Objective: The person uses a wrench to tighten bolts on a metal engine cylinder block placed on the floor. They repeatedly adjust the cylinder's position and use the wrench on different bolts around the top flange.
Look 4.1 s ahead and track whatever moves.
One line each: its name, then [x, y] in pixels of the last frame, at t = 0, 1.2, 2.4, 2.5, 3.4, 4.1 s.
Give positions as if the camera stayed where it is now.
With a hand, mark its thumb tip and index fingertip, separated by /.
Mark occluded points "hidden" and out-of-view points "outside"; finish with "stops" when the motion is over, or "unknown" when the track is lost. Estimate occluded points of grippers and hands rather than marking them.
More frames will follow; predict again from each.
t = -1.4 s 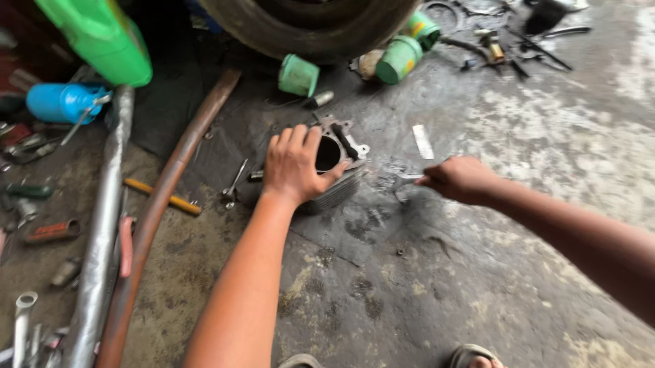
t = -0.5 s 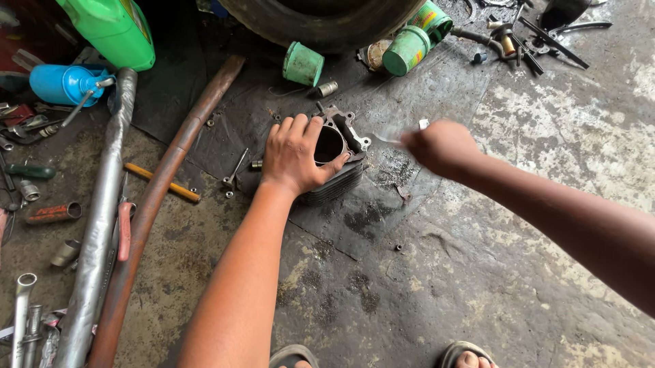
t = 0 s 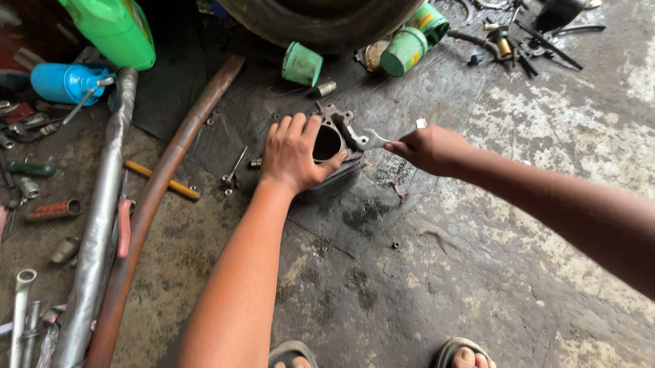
silver open-ended wrench: [394, 146] [390, 146] [378, 153] [379, 149] [401, 145] [404, 102]
left hand: [345, 154]/[314, 125] [346, 157]/[315, 120] [351, 157]/[332, 118] [354, 157]/[332, 120] [338, 159]/[330, 112] [344, 148]/[321, 106]
right hand: [384, 148]/[402, 158] [383, 150]/[408, 152] [368, 152]/[391, 165] [369, 154]/[393, 167] [397, 153]/[407, 158] [414, 117]/[404, 115]

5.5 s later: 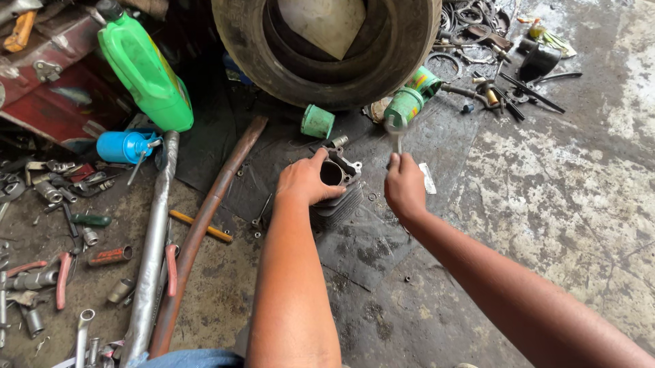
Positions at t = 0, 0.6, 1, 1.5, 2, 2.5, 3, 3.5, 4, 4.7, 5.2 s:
silver open-ended wrench: [397, 149] [385, 178] [382, 202] [415, 218] hidden hidden hidden [416, 218] stops
right hand: [391, 158]/[391, 173] [383, 177]/[388, 191] [380, 204]/[393, 217] [392, 200]/[393, 190] [361, 185]/[355, 174] [365, 181]/[356, 171] [359, 183]/[351, 174] [355, 180]/[352, 174] [356, 179]/[352, 171] [353, 175]/[354, 169] [351, 184]/[355, 168]

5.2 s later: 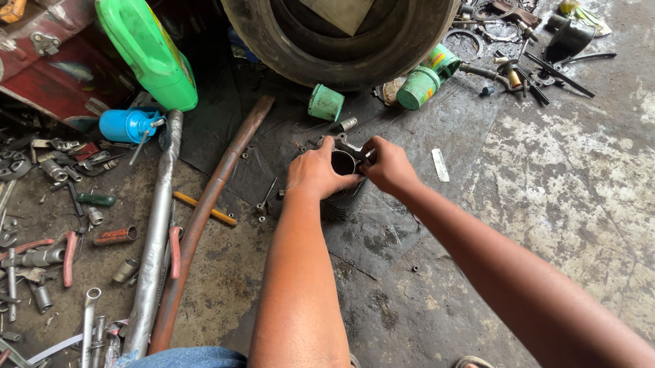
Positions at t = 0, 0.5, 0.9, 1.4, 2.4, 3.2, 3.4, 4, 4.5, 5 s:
finned metal engine cylinder block: [339, 174] [338, 174] [337, 175] [343, 173] [338, 182] [331, 182] [341, 182] [358, 184] [366, 178] [365, 175]
silver open-ended wrench: [431, 206] [431, 206] [431, 206] [431, 206] [444, 222] [436, 186] [428, 163] [406, 178] [395, 196] [403, 193]
small metal dowel pin: hidden hidden [360, 161] [548, 155] stops
left hand: [358, 181]/[330, 147] [359, 182]/[330, 145] [350, 194]/[328, 146] [349, 182]/[344, 137] [346, 192]/[308, 157] [359, 183]/[320, 151] [366, 183]/[333, 154] [378, 192]/[359, 156] [378, 190]/[366, 143] [375, 191]/[362, 143]
right hand: [362, 168]/[367, 152] [364, 169]/[371, 156] [359, 167]/[367, 154] [517, 195]/[523, 184] [456, 211]/[448, 199] [437, 182]/[444, 170] [428, 164]/[431, 144] [409, 178]/[410, 171] [413, 185]/[419, 180] [412, 174]/[417, 189]

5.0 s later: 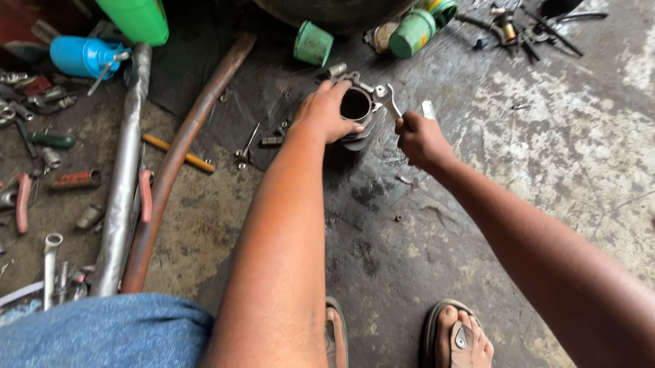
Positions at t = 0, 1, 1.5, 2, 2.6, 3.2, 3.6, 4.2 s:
silver open-ended wrench: [399, 116] [409, 142] [374, 143] [389, 142] [425, 130] [384, 143] [382, 142] [432, 137]
right hand: [397, 119]/[400, 135] [412, 132]/[402, 134] [372, 143]/[371, 152] [381, 139]/[381, 158] [424, 105]/[417, 112] [388, 137]/[386, 149] [387, 138]/[384, 153] [433, 115]/[426, 118]

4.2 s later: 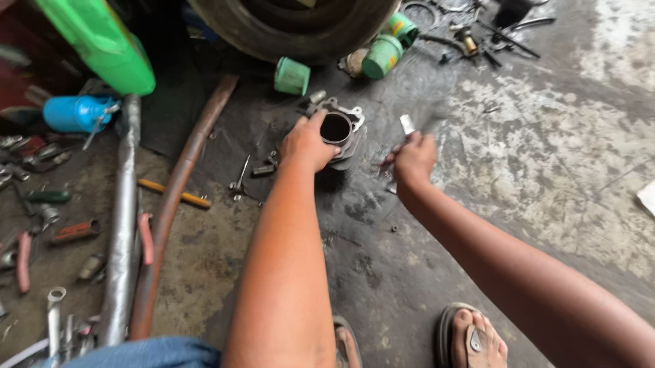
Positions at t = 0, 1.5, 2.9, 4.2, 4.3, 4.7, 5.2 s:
silver open-ended wrench: [407, 151] [376, 154] [368, 155] [365, 145] [389, 114] [374, 133] [394, 119]
left hand: [335, 150]/[319, 108] [327, 150]/[315, 110] [331, 145]/[319, 112] [322, 145]/[312, 112] [320, 140]/[311, 109] [324, 144]/[314, 113] [324, 143]/[315, 112]
right hand: [404, 132]/[398, 135] [371, 155]/[373, 168] [360, 158]/[370, 170] [356, 151]/[377, 165] [379, 101]/[378, 127] [368, 125]/[369, 151] [393, 100]/[381, 128]

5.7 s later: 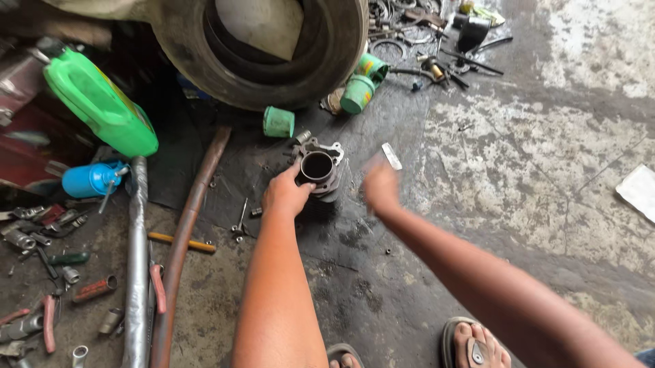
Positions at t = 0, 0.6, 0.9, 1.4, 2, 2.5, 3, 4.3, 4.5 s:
silver open-ended wrench: [370, 179] [356, 182] [357, 182] [367, 151] [369, 127] [365, 184] [430, 199] [417, 198] [417, 198]
right hand: [364, 160]/[364, 180] [350, 172]/[359, 198] [352, 189]/[363, 200] [362, 150]/[366, 170] [371, 118]/[367, 144] [368, 162]/[371, 195] [376, 214]/[390, 186] [338, 179]/[333, 174] [342, 181]/[338, 175]

